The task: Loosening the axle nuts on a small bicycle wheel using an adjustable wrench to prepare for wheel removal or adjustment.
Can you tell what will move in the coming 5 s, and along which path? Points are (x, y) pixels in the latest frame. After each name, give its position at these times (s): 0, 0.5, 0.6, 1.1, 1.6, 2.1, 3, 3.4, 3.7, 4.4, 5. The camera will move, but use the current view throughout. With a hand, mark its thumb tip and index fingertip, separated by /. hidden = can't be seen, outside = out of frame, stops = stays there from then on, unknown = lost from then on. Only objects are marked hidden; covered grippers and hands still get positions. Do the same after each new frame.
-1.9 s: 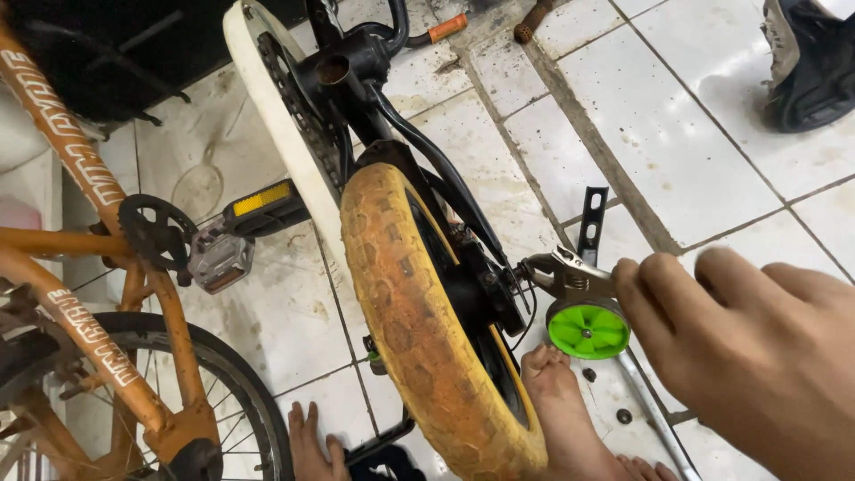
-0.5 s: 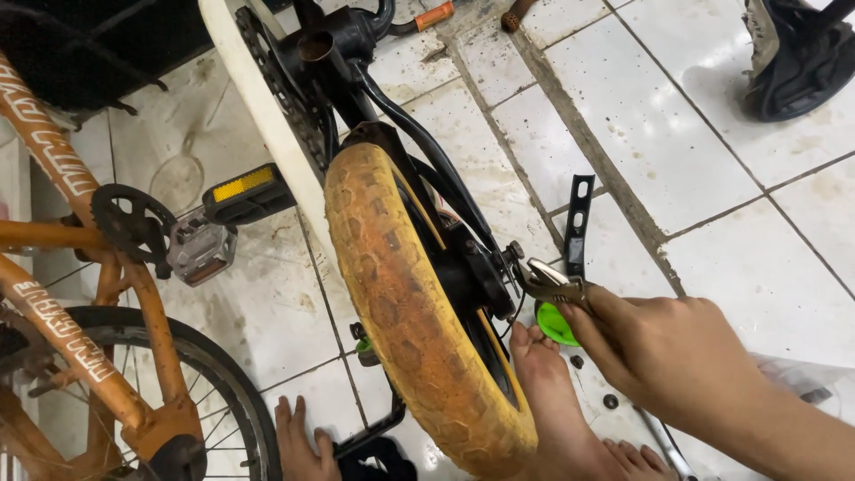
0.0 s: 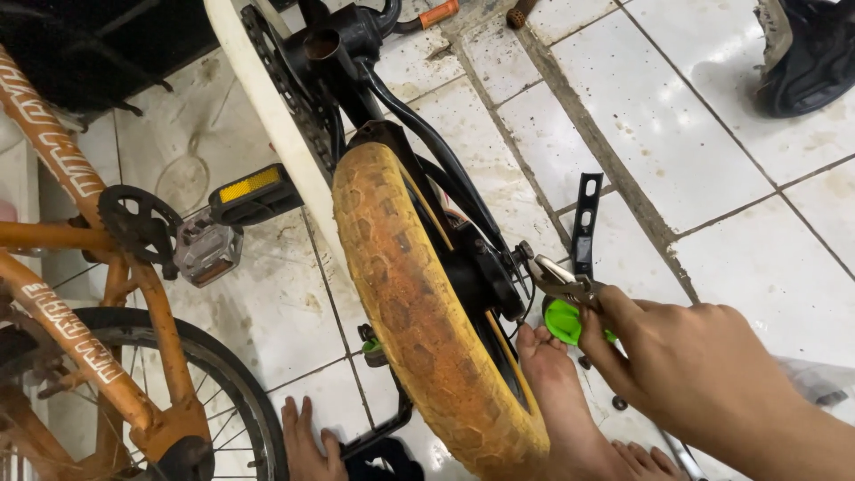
silver adjustable wrench: (577, 290) (634, 306) (641, 290) (605, 284) (585, 261) (585, 249) (580, 222) (579, 229) stops
right hand: (594, 325)/(619, 321) (645, 260)/(596, 318) (649, 259)/(601, 296) (614, 293)/(609, 322) (589, 268)/(598, 312) (593, 254)/(596, 280) (591, 222)/(584, 233) (581, 234)/(619, 260) (585, 229)/(624, 257) (590, 228)/(619, 259) (570, 239)/(622, 262)

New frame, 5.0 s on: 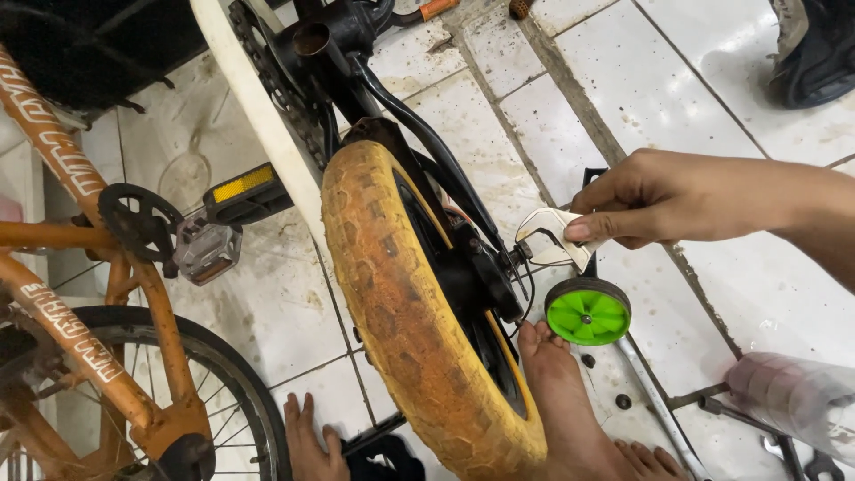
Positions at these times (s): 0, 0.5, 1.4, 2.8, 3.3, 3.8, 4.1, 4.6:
silver adjustable wrench: (581, 230) (587, 231) (588, 237) (588, 239) (590, 230) (590, 220) (585, 175) (590, 199)
right hand: (575, 242)/(629, 265) (585, 246)/(603, 259) (593, 246)/(634, 275) (587, 255)/(637, 275) (587, 255)/(586, 242) (598, 239)/(558, 211) (596, 197)/(552, 187) (631, 186)/(611, 184)

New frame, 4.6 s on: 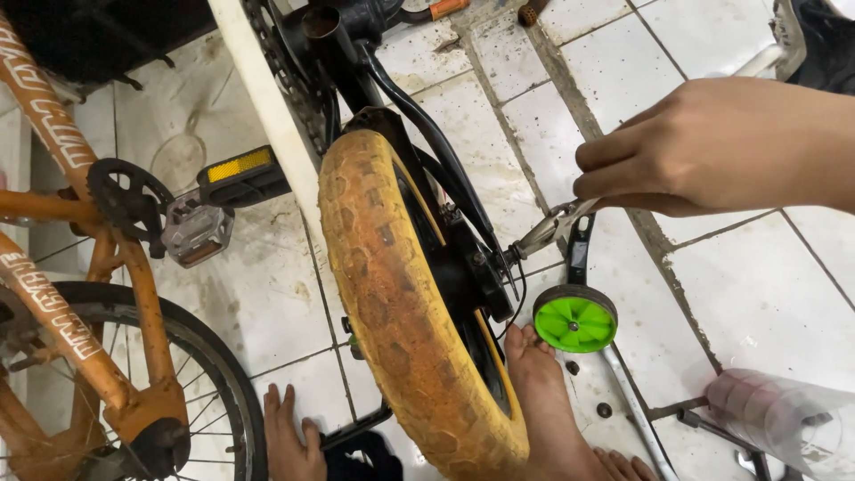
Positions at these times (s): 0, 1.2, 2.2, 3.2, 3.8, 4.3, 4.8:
silver adjustable wrench: (588, 203) (581, 217) (584, 254) (586, 260) (583, 247) (590, 253) (586, 235)
right hand: (629, 193)/(609, 189) (572, 246)/(576, 229) (536, 271)/(523, 251) (530, 271)/(519, 257) (528, 262)/(513, 253) (537, 265)/(514, 246) (531, 268)/(521, 257)

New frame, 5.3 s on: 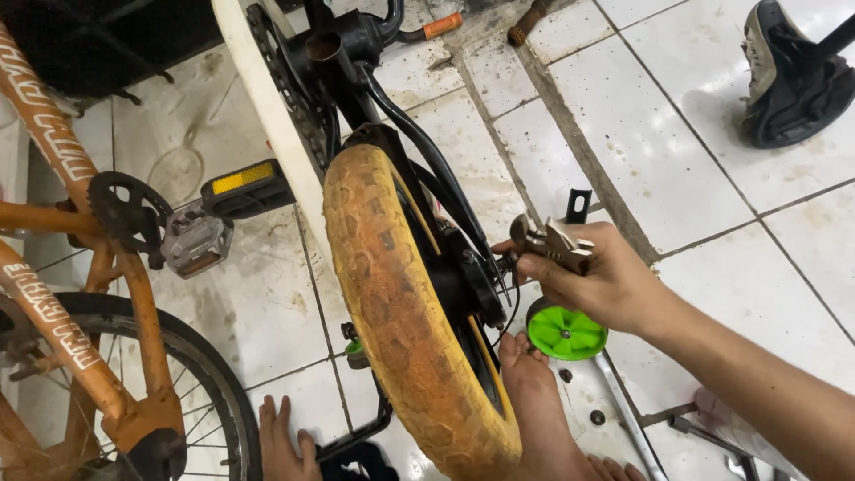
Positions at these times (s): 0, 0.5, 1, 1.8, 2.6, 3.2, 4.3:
right hand: (522, 272)/(501, 256) (528, 274)/(509, 254) (521, 267)/(506, 260) (523, 279)/(519, 265) (522, 279)/(517, 266) (520, 277)/(510, 254) (518, 280)/(507, 261)

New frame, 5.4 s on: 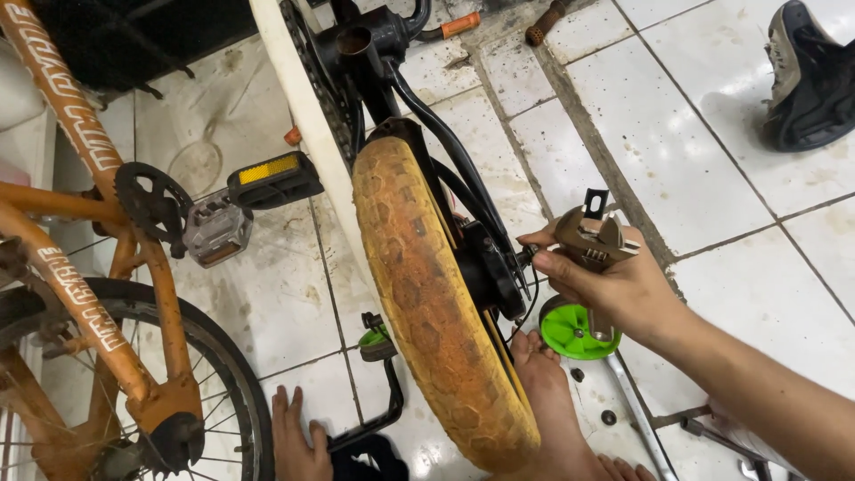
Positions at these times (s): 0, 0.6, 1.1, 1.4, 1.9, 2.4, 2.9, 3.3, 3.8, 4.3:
dark metal axle nut: (530, 254) (536, 253) (537, 253) (536, 251) (537, 254) (535, 250) (545, 246) (554, 241) stops
right hand: (537, 265)/(524, 249) (546, 271)/(534, 252) (546, 271)/(538, 247) (544, 264)/(531, 248) (547, 270)/(532, 246) (548, 258)/(528, 245) (546, 262)/(539, 244) (559, 251)/(548, 234) stops

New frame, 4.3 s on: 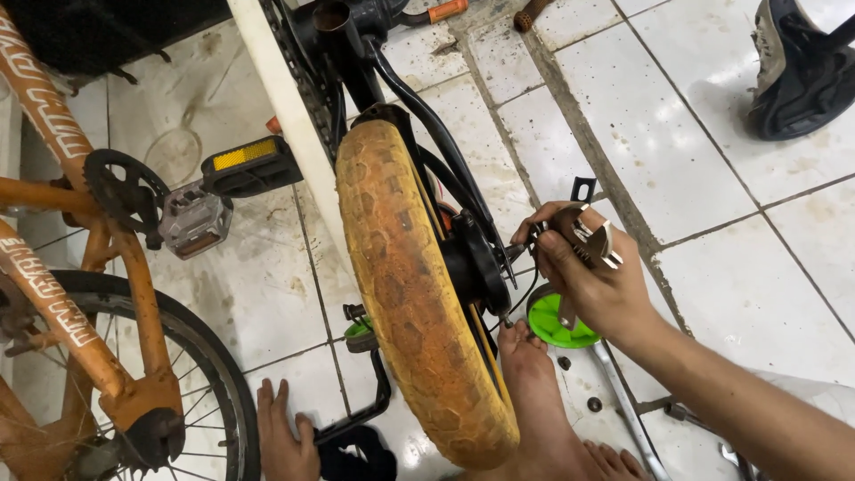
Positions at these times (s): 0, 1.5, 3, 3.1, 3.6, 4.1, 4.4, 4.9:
silver adjustable wrench: (583, 247) (661, 391) (589, 376) (579, 375) (548, 361) (625, 286) (598, 283) (580, 288)
dark metal axle nut: (537, 231) hidden hidden hidden hidden (597, 401) stops
left hand: (299, 421)/(284, 388) (331, 424)/(317, 390) (320, 439)/(303, 405) (318, 439)/(301, 405) (313, 439)/(294, 404) (311, 431)/(294, 397) stops
right hand: (541, 241)/(532, 222) (627, 324)/(621, 345) (561, 386)/(568, 351) (558, 398)/(568, 350) (539, 379)/(533, 327) (555, 310)/(574, 226) (539, 314)/(537, 233) (539, 307)/(536, 232)

